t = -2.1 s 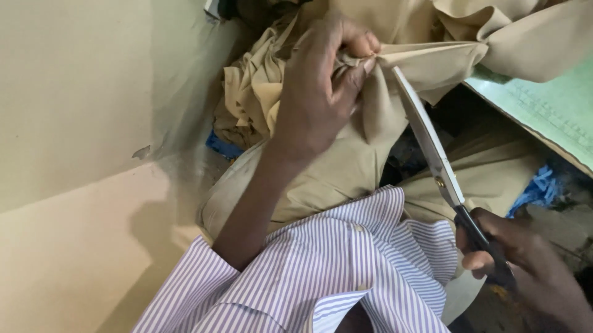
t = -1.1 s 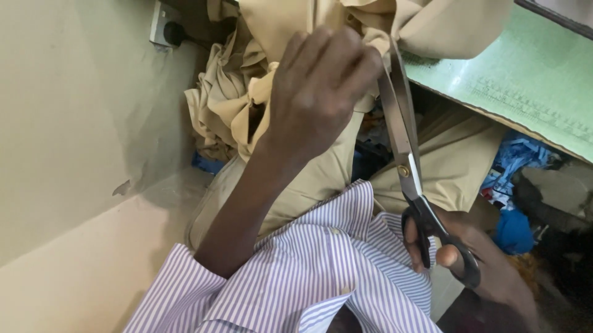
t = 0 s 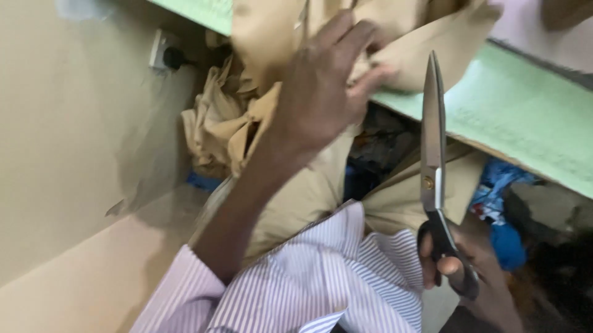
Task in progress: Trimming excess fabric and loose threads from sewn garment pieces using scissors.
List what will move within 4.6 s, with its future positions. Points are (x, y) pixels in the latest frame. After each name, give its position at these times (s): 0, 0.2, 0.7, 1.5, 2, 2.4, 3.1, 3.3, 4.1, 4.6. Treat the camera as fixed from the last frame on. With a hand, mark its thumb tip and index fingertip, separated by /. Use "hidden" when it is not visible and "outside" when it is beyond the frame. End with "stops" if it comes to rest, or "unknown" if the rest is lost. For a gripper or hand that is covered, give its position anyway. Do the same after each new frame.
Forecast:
black-handled tailor scissors: (433, 180) (453, 177) (458, 187) (314, 215) (343, 192) (357, 198) (359, 219) (357, 219) (370, 214) (380, 218)
beige sewn fabric pieces: (380, 46) (292, 52) (310, 96) (253, 139) (229, 141) (234, 141) (309, 109) (308, 108) (295, 117) (299, 118)
left hand: (386, 56)/(377, 39) (366, 29)/(357, 21) (283, 151)/(274, 153) (212, 128)/(205, 143) (196, 128)/(193, 144) (220, 136)/(194, 138) (309, 129)/(295, 121) (304, 117)/(291, 121) (304, 128)/(297, 145) (290, 113)/(286, 102)
right hand: (445, 259)/(424, 257) (460, 252)/(436, 253) (463, 267)/(434, 265) (333, 299)/(343, 282) (361, 272)/(375, 258) (376, 275)/(392, 265) (387, 301)/(369, 297) (386, 300)/(370, 299) (376, 298)/(384, 289) (391, 295)/(401, 307)

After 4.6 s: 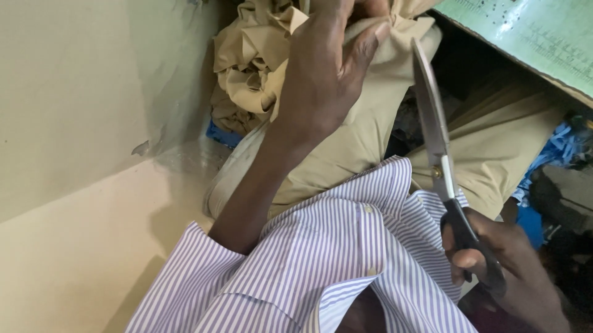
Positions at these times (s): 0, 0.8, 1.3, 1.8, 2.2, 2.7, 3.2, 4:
black-handled tailor scissors: (442, 171) (490, 166) (359, 180) (380, 162) (390, 156) (420, 168) (529, 184) (361, 198)
beige sewn fabric pieces: (394, 32) (354, 76) (301, 59) (282, 58) (281, 59) (317, 95) (321, 85) (325, 72)
left hand: (385, 24)/(379, 11) (294, 101)/(291, 97) (268, 78)/(255, 79) (244, 67)/(243, 96) (247, 64)/(243, 99) (295, 115)/(306, 84) unknown
right hand: (452, 248)/(452, 263) (500, 265)/(463, 252) (384, 261)/(381, 246) (399, 249)/(410, 235) (408, 243)/(422, 226) (438, 256)/(443, 257) (525, 291)/(482, 265) (393, 275)/(385, 277)

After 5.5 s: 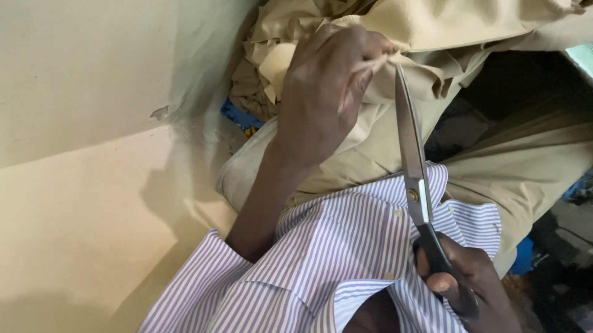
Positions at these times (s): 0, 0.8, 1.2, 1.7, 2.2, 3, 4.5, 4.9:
black-handled tailor scissors: (417, 192) (443, 169) (470, 157) (492, 160) (492, 180) (488, 173) (550, 177) (413, 181)
beige sewn fabric pieces: (412, 46) (430, 21) (426, 12) (442, 20) (531, 18) (522, 2) (516, 41) (421, 44)
left hand: (379, 62)/(377, 53) (375, 33)/(382, 60) (385, 24)/(389, 56) (408, 46)/(412, 24) (462, 43)/(506, 23) (525, 21)/(526, 32) (393, 79)/(391, 62) (332, 54)/(333, 45)
right hand: (431, 272)/(430, 284) (454, 252)/(447, 250) (474, 241)/(483, 229) (491, 237)/(501, 242) (517, 264)/(456, 253) (496, 257)/(463, 251) (539, 256)/(495, 252) (434, 264)/(425, 260)

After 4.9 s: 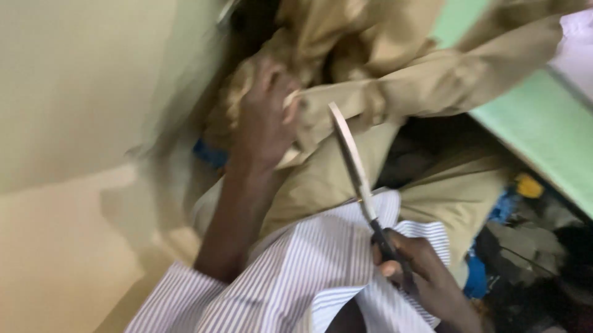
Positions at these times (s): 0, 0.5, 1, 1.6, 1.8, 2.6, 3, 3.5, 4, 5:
black-handled tailor scissors: (365, 199) (363, 181) (384, 175) (394, 199) (394, 205) (387, 208) (388, 207) (408, 203) (394, 196) (409, 194)
beige sewn fabric pieces: (361, 93) (335, 86) (334, 90) (356, 107) (369, 101) (370, 95) (367, 92) (375, 88) (376, 83) (344, 90)
left hand: (295, 98)/(295, 91) (287, 81)/(286, 99) (297, 75)/(294, 84) (344, 127)/(334, 113) (340, 105)/(353, 100) (360, 102)/(360, 117) (365, 102)/(361, 114) (367, 78)/(374, 72) (343, 85)/(343, 100) (314, 93)/(311, 93)
right hand: (386, 267)/(381, 270) (384, 257)/(378, 248) (397, 248)/(406, 240) (414, 265)/(407, 274) (417, 269)/(399, 278) (413, 271)/(391, 281) (391, 275)/(395, 282) (425, 271)/(412, 285) (416, 267)/(408, 269) (428, 259)/(436, 262)

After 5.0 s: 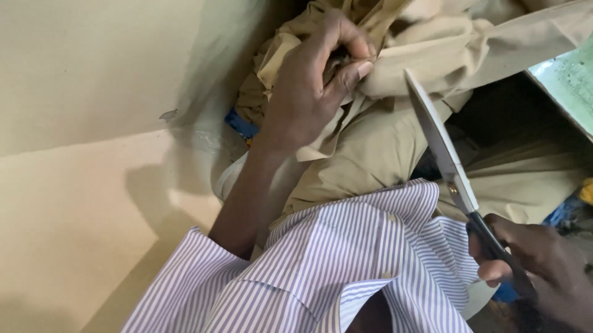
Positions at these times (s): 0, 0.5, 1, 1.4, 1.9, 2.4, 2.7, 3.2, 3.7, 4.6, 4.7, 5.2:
black-handled tailor scissors: (459, 187) (465, 193) (456, 191) (455, 192) (455, 192) (456, 189) (455, 195) (575, 210) (391, 205) (400, 178) (401, 185) (426, 202)
beige sewn fabric pieces: (408, 60) (472, 54) (459, 58) (468, 53) (460, 52) (466, 42) (467, 44) (512, 66) (385, 90) (360, 74) (364, 75) (400, 90)
left hand: (371, 62)/(365, 62) (446, 91)/(440, 72) (442, 82)/(445, 63) (436, 68)/(449, 60) (452, 66)/(446, 73) (459, 66)/(453, 73) (441, 55)/(455, 39) (469, 140)/(471, 126) (319, 79)/(318, 68) (314, 50)/(311, 78) (319, 53)/(312, 75) (366, 92)/(361, 80)
right hand: (473, 261)/(479, 264) (480, 265)/(457, 272) (473, 261)/(440, 271) (487, 266)/(437, 271) (488, 264)/(437, 271) (464, 263)/(446, 271) (471, 267)/(448, 279) (566, 299)/(502, 281) (418, 279)/(408, 282) (410, 256)/(422, 259) (415, 262)/(424, 266) (444, 274)/(431, 285)

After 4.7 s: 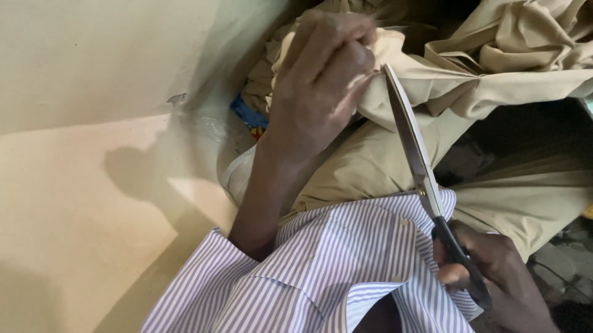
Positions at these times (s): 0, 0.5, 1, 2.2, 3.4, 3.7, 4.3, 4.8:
black-handled tailor scissors: (427, 191) (450, 209) (448, 220) (459, 215) (428, 193) (453, 183) (476, 185) (496, 201)
beige sewn fabric pieces: (417, 74) (441, 92) (472, 93) (482, 85) (438, 56) (443, 49) (446, 52) (542, 51)
left hand: (367, 46)/(360, 70) (403, 91)/(400, 78) (448, 94)/(453, 97) (481, 80)/(475, 78) (382, 77)/(393, 70) (397, 60)/(398, 73) (412, 71)/(406, 61) (480, 60)/(518, 50)
right hand: (440, 271)/(443, 274) (467, 285)/(446, 293) (485, 301)/(436, 293) (458, 289)/(451, 291) (449, 273)/(423, 262) (458, 266)/(454, 249) (479, 259)/(485, 260) (517, 282)/(457, 271)

